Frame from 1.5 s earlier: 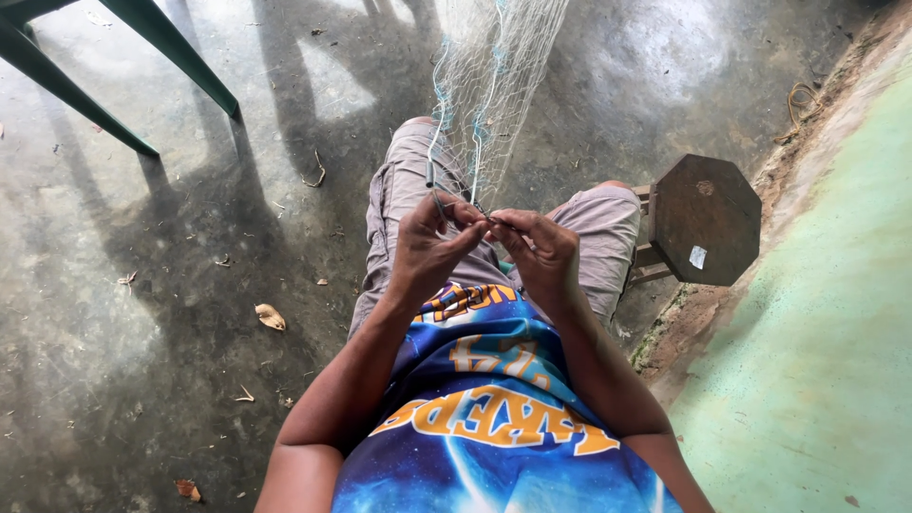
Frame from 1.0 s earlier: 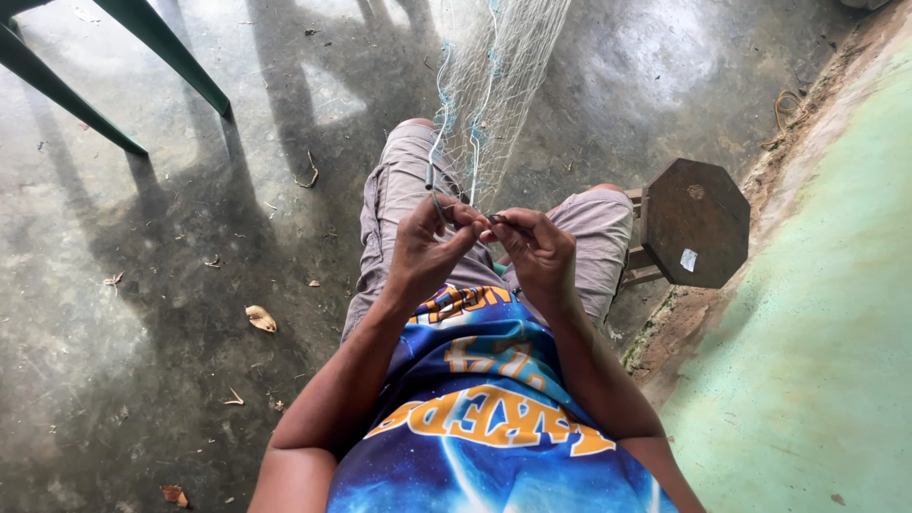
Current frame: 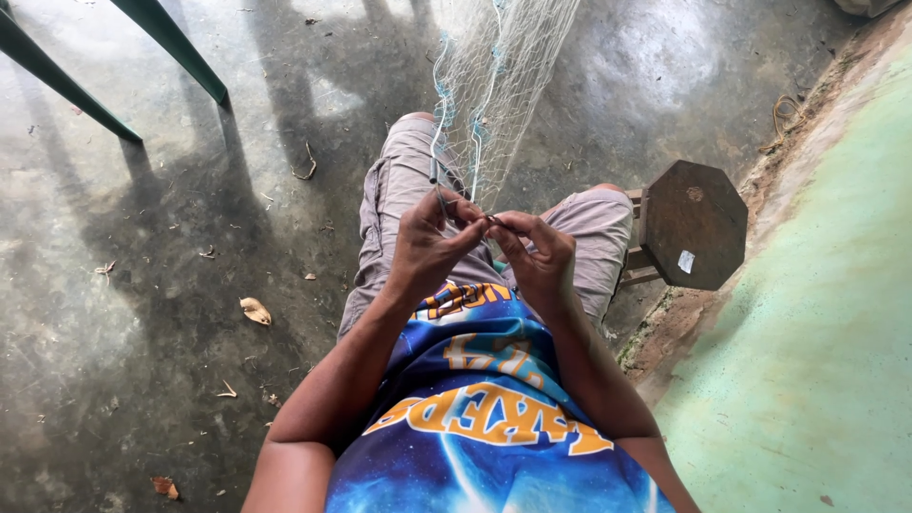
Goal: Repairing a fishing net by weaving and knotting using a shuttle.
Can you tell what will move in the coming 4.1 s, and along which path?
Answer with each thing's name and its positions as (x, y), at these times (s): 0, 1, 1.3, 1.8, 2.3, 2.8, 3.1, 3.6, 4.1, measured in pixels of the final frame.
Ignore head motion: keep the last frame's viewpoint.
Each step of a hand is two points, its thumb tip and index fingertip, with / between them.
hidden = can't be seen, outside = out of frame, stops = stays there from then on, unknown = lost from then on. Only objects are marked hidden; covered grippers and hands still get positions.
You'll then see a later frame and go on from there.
translucent fishing net with pale blue edge rope: (487, 93) (484, 96) (481, 98) (491, 102) (486, 104) (492, 106) (488, 102) (509, 79) (533, 90)
small razor blade: (489, 218) (485, 218) (485, 216) (496, 212) (495, 213) (589, 225) (625, 229) (668, 234) (672, 231)
left hand: (486, 223)/(472, 219) (485, 223)/(466, 217) (485, 224)/(468, 219) (491, 228)/(475, 218) (493, 229)/(478, 217) (488, 236)/(476, 223) (474, 225)/(462, 214) (442, 213)/(431, 203) (460, 203)/(450, 193)
right hand: (495, 226)/(498, 223) (491, 225)/(491, 221) (487, 225)/(487, 220) (501, 214)/(495, 217) (501, 213)/(495, 217) (501, 227)/(495, 233) (581, 197)/(580, 180) (671, 233)/(668, 234) (662, 238)/(647, 251)

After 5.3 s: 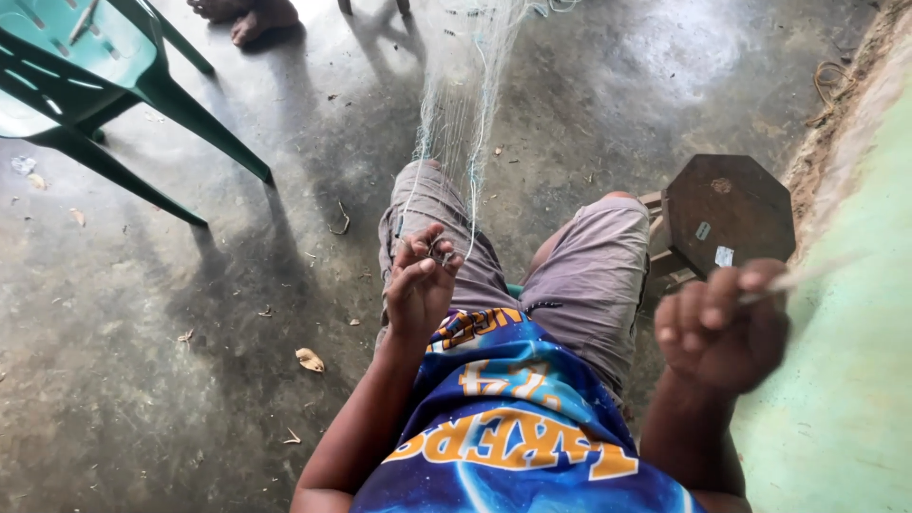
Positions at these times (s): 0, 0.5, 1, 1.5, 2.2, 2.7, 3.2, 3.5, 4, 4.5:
translucent fishing net with pale blue edge rope: (459, 114) (453, 137) (451, 135) (447, 123) (452, 125) (443, 135) (450, 141) (447, 143) (464, 139) (466, 135)
white netting shuttle: (791, 281) (528, 221) (524, 215) (484, 211) (434, 252) (580, 233) (464, 337) (449, 325) (481, 253) (474, 242)
left hand: (431, 265)/(422, 254) (433, 273)/(420, 253) (443, 249)/(428, 253) (452, 249)/(428, 252) (458, 258)/(437, 259) (426, 244)/(423, 247) (445, 250)/(429, 249) (449, 252)/(427, 249) (461, 248)/(439, 247) (473, 250)/(450, 248)
right hand: (772, 300)/(748, 291) (531, 227)/(525, 218) (529, 223)/(525, 211) (487, 215)/(492, 207) (442, 260)/(437, 241) (580, 252)/(566, 259) (451, 341)/(439, 313) (444, 336)/(438, 316) (489, 258)/(486, 256) (476, 246)/(485, 222)

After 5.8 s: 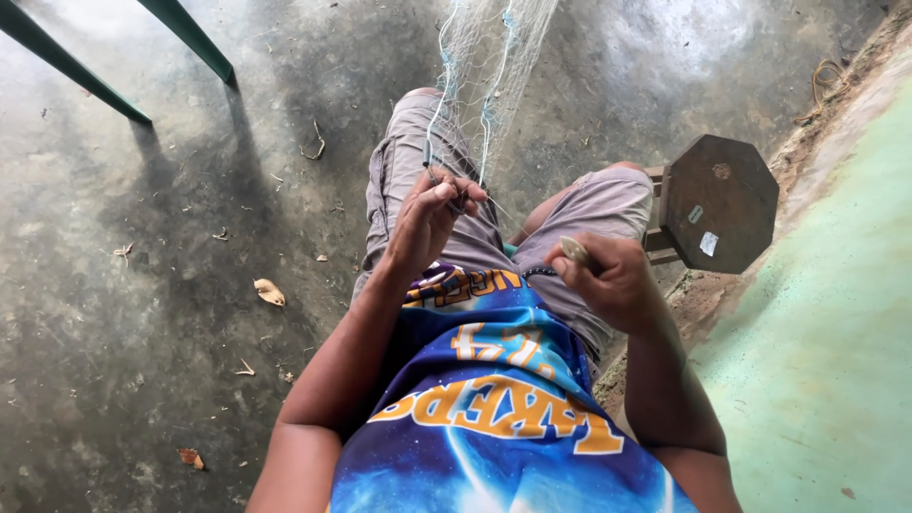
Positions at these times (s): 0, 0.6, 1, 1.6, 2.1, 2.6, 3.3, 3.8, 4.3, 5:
translucent fishing net with pale blue edge rope: (482, 83) (478, 89) (474, 80) (470, 74) (469, 70) (467, 69) (472, 30) (485, 23) (509, 40) (505, 37)
white netting shuttle: (574, 252) (477, 337) (544, 286) (479, 316) (503, 315) (566, 303) (403, 175) (469, 183) (513, 189) (504, 184)
left hand: (444, 186)/(447, 190) (441, 214)/(447, 217) (439, 205)/(436, 196) (459, 214)/(438, 201) (465, 207)/(437, 198) (459, 205)/(429, 200) (457, 202)/(421, 199) (455, 190)/(426, 182) (482, 184)/(451, 177) (485, 188)/(455, 179)
right hand: (546, 260)/(543, 263) (482, 336)/(463, 325) (524, 289)/(514, 286) (480, 318)/(463, 308) (499, 315)/(481, 311) (532, 296)/(519, 294) (421, 153)/(416, 152) (447, 143)/(425, 118) (517, 204)/(514, 196) (508, 191)/(508, 196)

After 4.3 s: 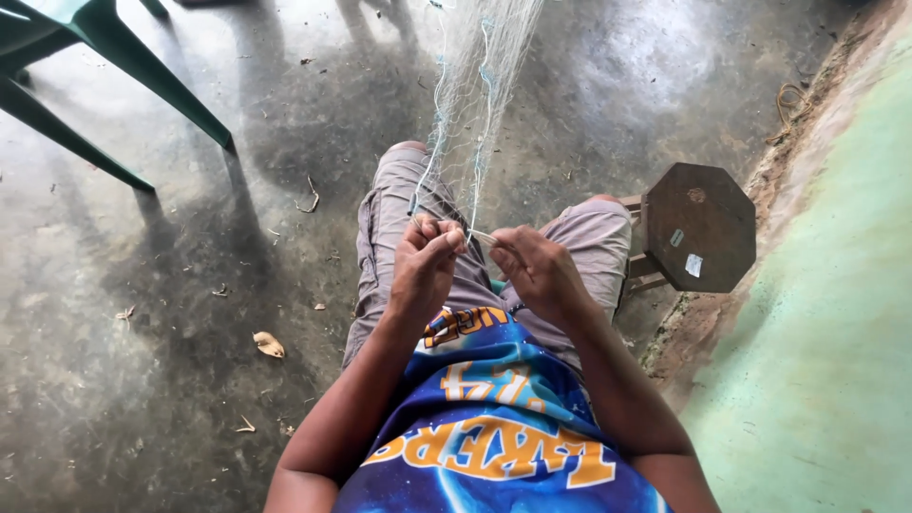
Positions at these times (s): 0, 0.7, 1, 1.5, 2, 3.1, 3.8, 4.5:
translucent fishing net with pale blue edge rope: (470, 107) (466, 104) (469, 105) (459, 109) (458, 114) (451, 117) (445, 132) (449, 140)
white netting shuttle: (486, 237) (478, 233) (464, 223) (473, 231) (482, 238) (597, 232) (479, 326) (456, 366)
right hand: (491, 251)/(488, 243) (481, 239)/(483, 243) (459, 228)/(469, 219) (546, 283)/(526, 276) (495, 247)/(486, 242) (590, 236)/(562, 235) (463, 341)/(457, 345) (456, 365)/(440, 369)

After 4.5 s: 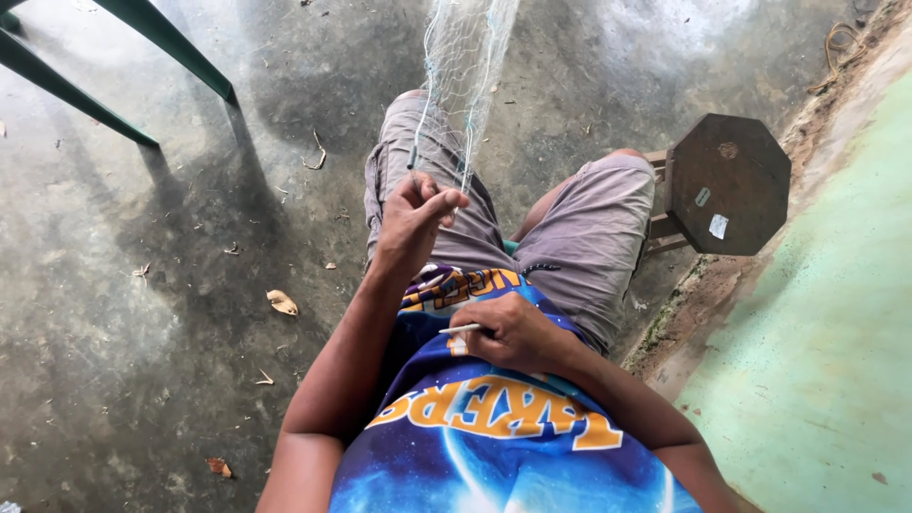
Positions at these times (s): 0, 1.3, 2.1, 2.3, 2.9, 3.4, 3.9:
translucent fishing net with pale blue edge rope: (459, 86) (490, 52) (559, 67) (551, 58) (551, 77) (519, 68) (516, 63)
white netting shuttle: (465, 329) (651, 298) (635, 289) stops
small razor blade: (703, 197) (703, 197) (703, 197) (706, 193) hidden hidden (500, 193)
left hand: (458, 194)/(429, 194) (494, 203)/(459, 195) (476, 217)/(448, 217) (463, 216)/(437, 217) (488, 211)/(453, 216) (504, 211)/(473, 210) (515, 214)/(484, 214)
right hand: (465, 328)/(449, 333) (608, 293)/(596, 290) (681, 236)/(684, 230) (671, 195)/(712, 196) (707, 218)/(707, 211) (523, 271)/(516, 261) (518, 211)/(522, 199)

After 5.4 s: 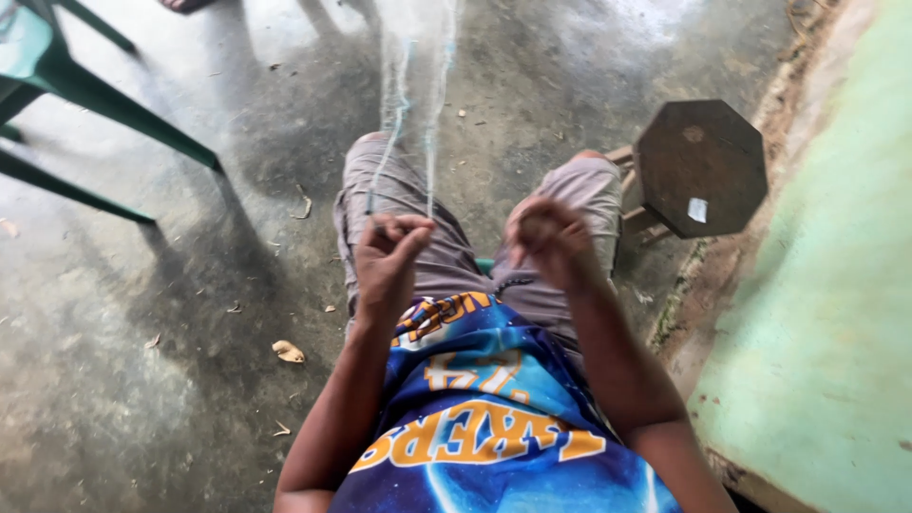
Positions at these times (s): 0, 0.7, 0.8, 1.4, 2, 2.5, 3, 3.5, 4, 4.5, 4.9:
translucent fishing net with pale blue edge rope: (413, 103) (433, 84) (439, 82) (452, 86) (445, 89) (437, 144) (497, 68) (515, 69) (532, 89) (543, 68) (576, 48)
small razor blade: hidden hidden hidden (699, 182) (674, 185) stops
left hand: (427, 228)/(399, 236) (392, 227)/(380, 231) (392, 224)/(379, 229) (387, 228)/(379, 233) (378, 235)/(376, 236) (368, 385)/(396, 364) (226, 218)/(247, 218) (309, 198)/(323, 196) (326, 216)/(341, 212) (335, 211)/(322, 203) (364, 216)/(347, 210)

